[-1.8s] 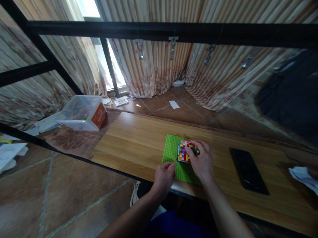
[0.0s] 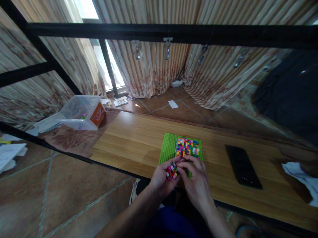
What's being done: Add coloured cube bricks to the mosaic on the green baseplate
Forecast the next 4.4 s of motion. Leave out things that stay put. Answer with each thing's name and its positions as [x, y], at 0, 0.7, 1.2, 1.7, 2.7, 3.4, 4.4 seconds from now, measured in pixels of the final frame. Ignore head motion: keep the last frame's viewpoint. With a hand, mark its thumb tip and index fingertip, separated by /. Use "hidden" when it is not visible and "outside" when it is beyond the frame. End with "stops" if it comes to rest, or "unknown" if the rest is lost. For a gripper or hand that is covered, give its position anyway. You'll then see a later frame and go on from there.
left hand: [174, 161]/[179, 157] [171, 161]/[176, 162] [171, 162]/[175, 163] [171, 163]/[176, 163] [170, 159]/[177, 166] [175, 159]/[176, 173] [178, 164]/[184, 175]
right hand: [180, 167]/[178, 166] [187, 149]/[186, 148] [189, 151]/[188, 149] [187, 149]/[186, 149] [185, 159]/[181, 155] [177, 168]/[174, 171] [193, 154]/[189, 152]

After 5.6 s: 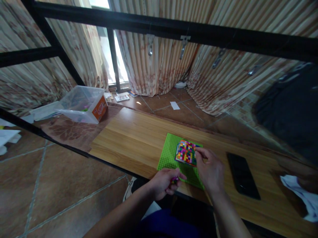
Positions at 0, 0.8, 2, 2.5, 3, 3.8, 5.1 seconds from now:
handful of coloured cube bricks: [174, 180] [169, 176] [167, 169] [164, 167] stops
pale cube brick: hidden hidden [191, 166] [190, 152] hidden hidden hidden
left hand: [180, 168]/[185, 180] [173, 164]/[181, 171] [168, 158]/[176, 158] [166, 157]/[172, 157] stops
right hand: [197, 152]/[194, 149] [191, 148]/[193, 144] [192, 169]/[188, 167] [192, 152]/[190, 152] [191, 151]/[192, 150] [202, 154]/[199, 152] [201, 162]/[196, 157]

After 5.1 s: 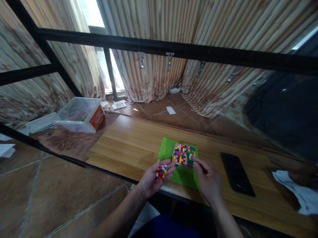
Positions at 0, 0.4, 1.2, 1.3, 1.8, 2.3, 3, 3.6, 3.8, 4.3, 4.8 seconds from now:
right hand: [195, 163]/[191, 159] [189, 156]/[188, 157] [194, 155]/[192, 154] [194, 154]/[193, 153] [191, 154]/[193, 151] [191, 153]/[192, 150] [187, 152]/[190, 149] [189, 151]/[190, 149] [191, 158]/[188, 155] [167, 172]/[166, 169] [168, 173]/[167, 172]

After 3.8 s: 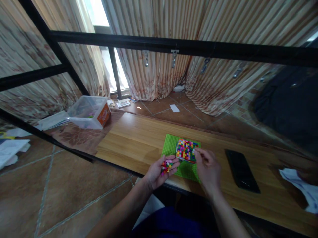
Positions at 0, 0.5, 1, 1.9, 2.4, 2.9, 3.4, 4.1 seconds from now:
light blue cube brick: hidden hidden hidden [192, 157] [192, 150] [191, 152] hidden hidden
right hand: [195, 153]/[192, 151] [171, 167]/[170, 164] [172, 167]/[171, 167] [192, 161]/[190, 158] [194, 151]/[192, 151] [192, 150]/[193, 147] [191, 151]/[193, 146] [172, 163]/[168, 160]

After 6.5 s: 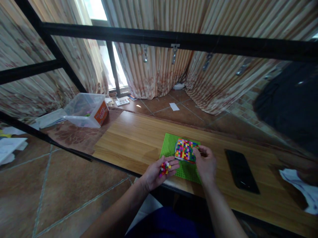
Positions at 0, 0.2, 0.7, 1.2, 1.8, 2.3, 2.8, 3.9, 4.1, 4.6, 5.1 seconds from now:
yellow cube brick: hidden hidden hidden [172, 168] [201, 155] [194, 152] [193, 151] hidden hidden hidden hidden
white cube brick: hidden hidden hidden hidden [168, 167] [168, 166] [168, 166] [168, 166] [168, 166] [177, 162] [199, 154]
right hand: [195, 148]/[197, 147] [195, 148]/[197, 147] [175, 168]/[172, 165] [174, 167]/[172, 167] [202, 156]/[200, 154] [196, 153]/[197, 150] [195, 152]/[197, 151] [169, 168]/[165, 164] [170, 168]/[165, 164] [180, 165]/[175, 162] [201, 156]/[199, 155]

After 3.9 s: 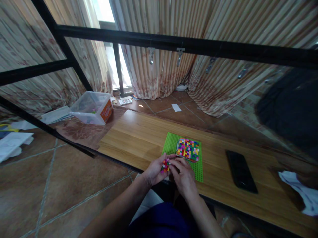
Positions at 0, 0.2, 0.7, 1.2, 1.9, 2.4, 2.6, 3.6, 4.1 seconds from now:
white cube brick: [169, 163] [169, 163] [178, 159] [200, 153] [197, 150] hidden hidden hidden hidden
right hand: [170, 165]/[166, 161] [171, 165]/[167, 161] [181, 162]/[177, 160] [202, 154]/[199, 154] [199, 151]/[199, 150] [199, 148]/[198, 146] [198, 148]/[198, 147] [166, 169]/[164, 163] [173, 166]/[170, 164]

